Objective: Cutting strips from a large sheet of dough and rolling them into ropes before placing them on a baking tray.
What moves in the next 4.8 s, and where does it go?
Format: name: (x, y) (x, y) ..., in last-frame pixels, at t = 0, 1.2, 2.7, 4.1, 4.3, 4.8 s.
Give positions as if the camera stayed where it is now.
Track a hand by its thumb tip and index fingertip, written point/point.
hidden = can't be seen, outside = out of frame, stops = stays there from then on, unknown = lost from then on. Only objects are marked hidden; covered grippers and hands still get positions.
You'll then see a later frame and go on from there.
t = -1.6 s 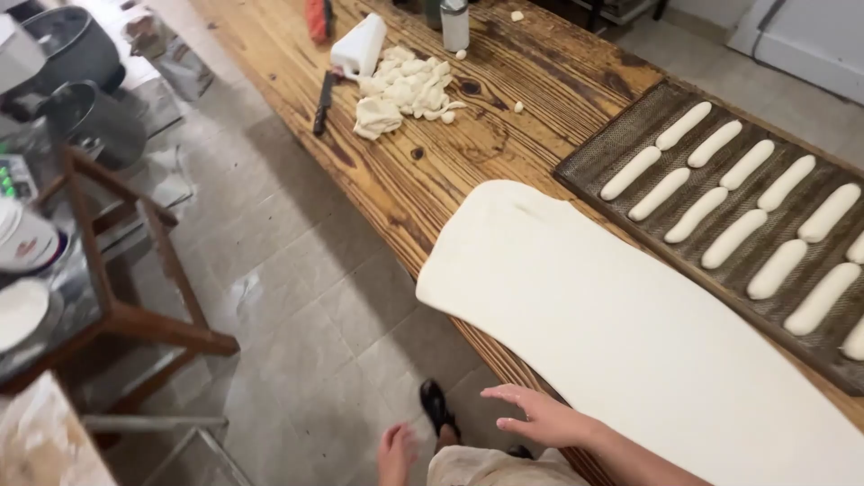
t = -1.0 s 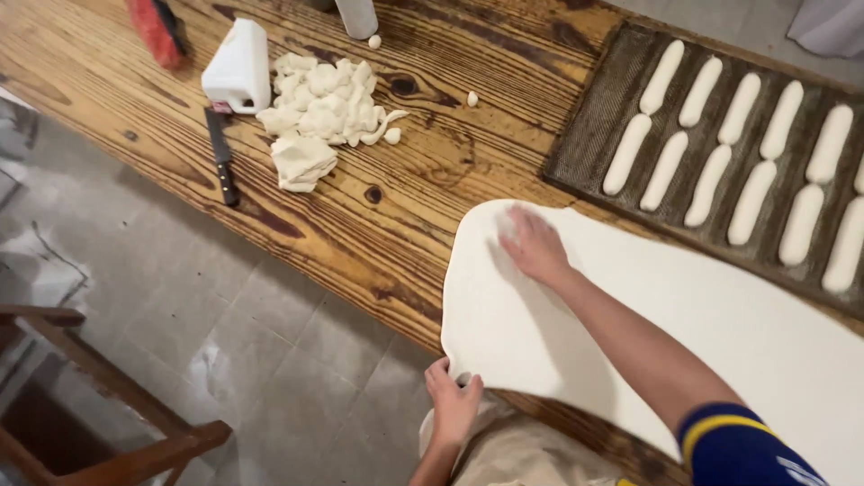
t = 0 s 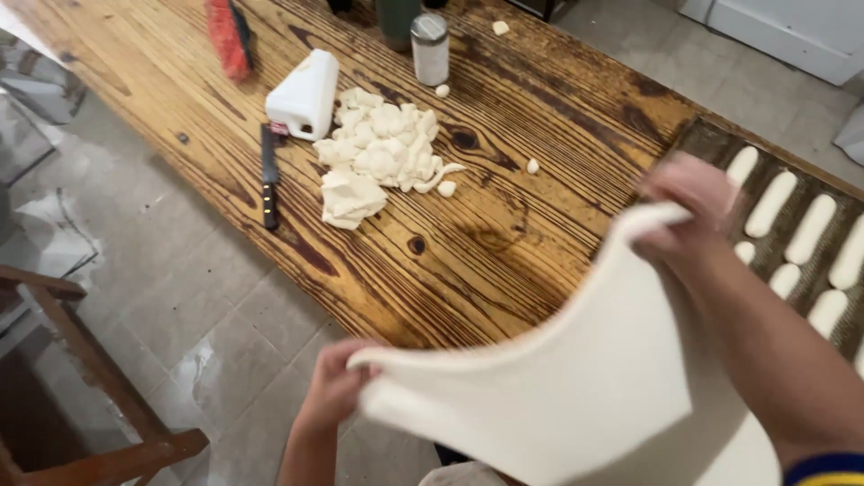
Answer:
large sheet of dough: (635, 392) outside outside outside outside outside
left hand: (387, 364)/(389, 355) (463, 404)/(462, 364) (487, 417)/(513, 388) outside outside outside
right hand: (626, 233)/(634, 195) (513, 453)/(537, 419) (585, 415)/(631, 395) outside outside outside

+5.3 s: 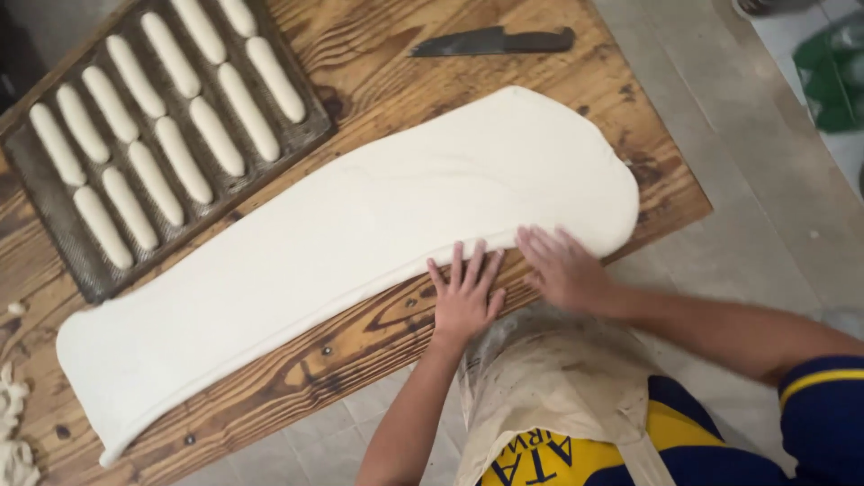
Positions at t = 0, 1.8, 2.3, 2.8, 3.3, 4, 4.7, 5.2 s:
large sheet of dough: (358, 236) (251, 286) (170, 298) (157, 317) (149, 322) (150, 331) (163, 314) (242, 273)
large black knife: (497, 42) hidden (145, 359) (91, 444) (98, 434) (94, 437) (122, 410) (242, 343)
left hand: (503, 290)/(502, 252) (200, 450)/(181, 466) (112, 434)/(90, 448) (121, 430)/(99, 444) (115, 434)/(89, 452) (116, 434)/(95, 445) (125, 425)/(101, 439) (154, 417)/(115, 430)

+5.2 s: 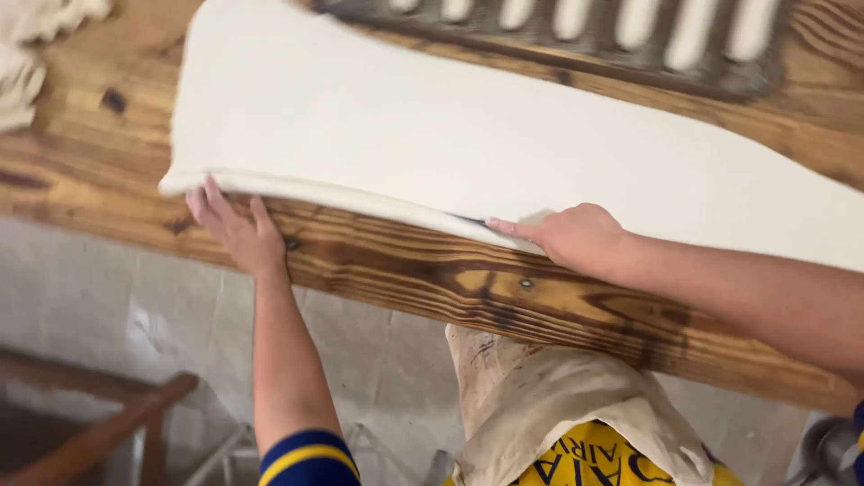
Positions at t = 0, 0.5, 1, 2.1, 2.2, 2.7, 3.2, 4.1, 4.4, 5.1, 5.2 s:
large sheet of dough: (527, 149) (621, 183) (791, 235) (799, 253) (799, 253) (752, 244) (690, 234) (590, 183) (581, 178) (572, 171) (572, 171)
large black knife: (489, 224) (750, 291) outside (854, 346) (844, 340) (847, 335) (713, 339) (566, 252) (563, 252) (369, 246) (366, 236)
left hand: (262, 197)/(210, 177) (538, 275)/(526, 240) (827, 397)/outside (703, 371)/(723, 354) (721, 355)/(727, 329) (745, 321)/(731, 281) (525, 356)/(529, 338) (475, 247)/(435, 217) (478, 235)/(443, 204) (285, 311)/(293, 311) (261, 303)/(269, 305)
right hand: (543, 229)/(493, 216) (826, 313)/(761, 292) outside outside outside outside/(862, 356) (710, 396)/(722, 331) (584, 273)/(580, 256) (580, 273)/(573, 257) (349, 290)/(378, 242) (342, 285)/(375, 234)

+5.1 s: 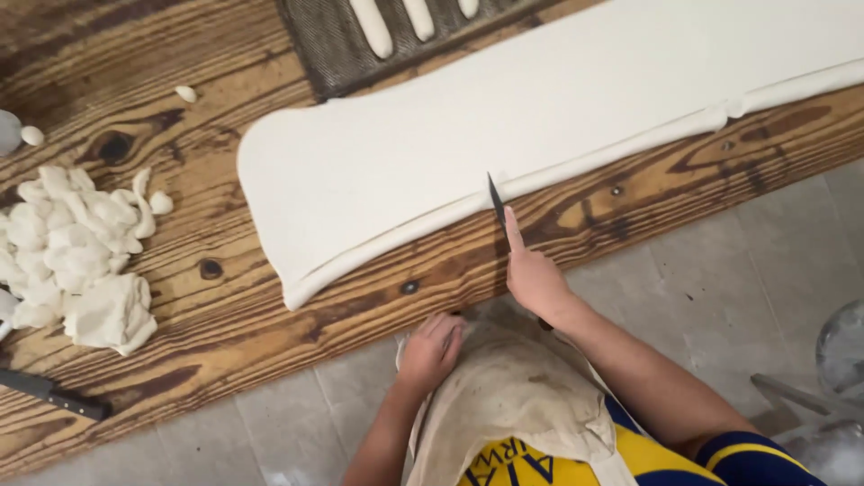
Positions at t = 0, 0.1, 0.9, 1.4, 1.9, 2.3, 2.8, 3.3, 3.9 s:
large black knife: (504, 223) (495, 217) (412, 241) (412, 224) (234, 205) (170, 204) (173, 219) stops
rolled dough rope: (391, 243) (391, 243) (391, 243) (391, 243) (387, 234) (391, 239) (388, 233) (393, 299) (390, 298)
left hand: (461, 327)/(467, 324) (437, 334)/(445, 332) (362, 373)/(370, 367) (335, 315)/(326, 301) (257, 231)/(269, 242) (191, 252)/(152, 251) (357, 269)/(321, 244) (367, 328)/(336, 283) (335, 330)/(304, 302)
right hand: (513, 265)/(509, 214) (503, 267)/(501, 211) (439, 230)/(406, 227) (430, 234)/(414, 221) (434, 218)/(420, 212) (504, 245)/(489, 222) (441, 225)/(433, 192) (447, 323)/(445, 302) (442, 288)/(443, 241)

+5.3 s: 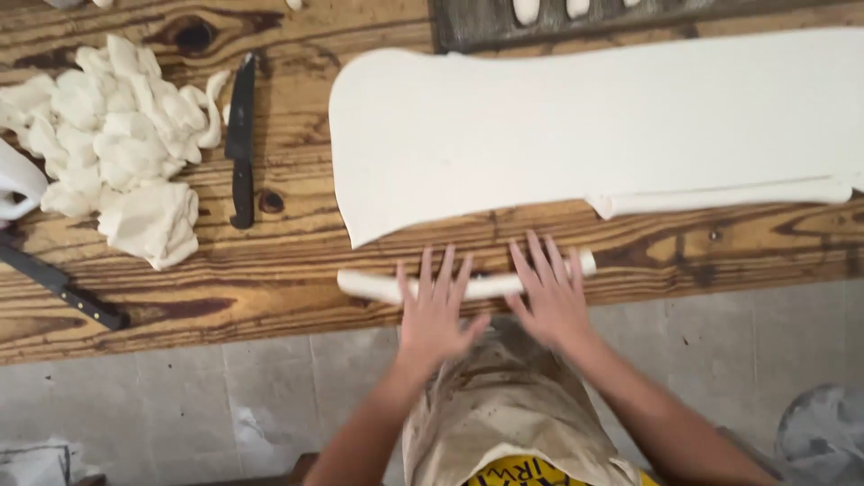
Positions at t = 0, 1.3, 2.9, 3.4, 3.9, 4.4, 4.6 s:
rolled dough rope: (475, 286) (451, 283) (434, 218) (439, 284) (430, 250) (439, 252) (434, 266)
left hand: (490, 310)/(470, 249) (348, 302)/(311, 270) (290, 229)/(249, 205) (363, 302)/(320, 273) (530, 228)/(514, 171) (476, 219)/(455, 172) (470, 254)/(450, 210)
right hand: (500, 289)/(507, 236) (566, 242)/(587, 195) (553, 138)/(585, 98) (549, 260)/(556, 218) (519, 190)/(537, 148) (552, 193)/(592, 148) (547, 247)/(557, 198)

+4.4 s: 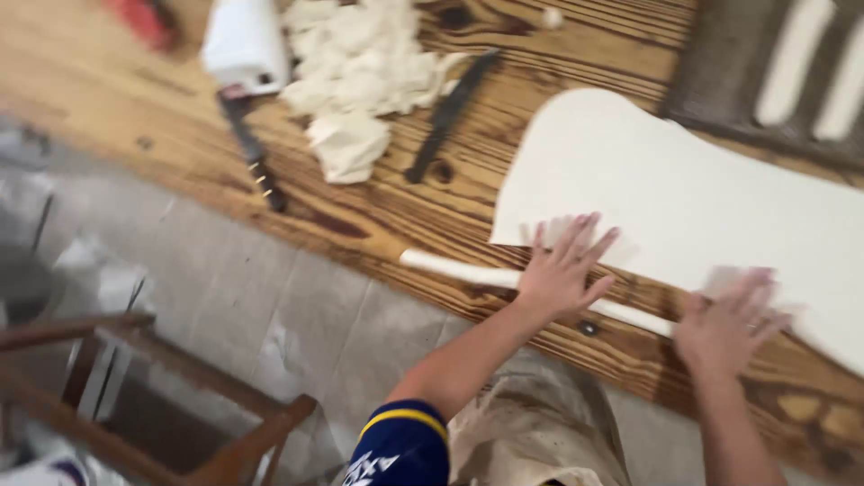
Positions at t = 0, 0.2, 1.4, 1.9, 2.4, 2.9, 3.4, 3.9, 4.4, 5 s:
rolled dough rope: (553, 290) (543, 301) (513, 297) (527, 251) (516, 288) (512, 295) (529, 267) (524, 282) (529, 270) (521, 318)
left hand: (616, 279)/(617, 229) (592, 308)/(597, 259) (467, 249)/(440, 211) (439, 194)/(411, 157) (416, 226)/(399, 187) (403, 262)/(400, 228) (418, 247)/(403, 206) (412, 209)/(402, 174) (429, 261)/(426, 234) (386, 272)/(407, 250)
right hand: (697, 294)/(763, 273) (663, 341)/(699, 301) unknown

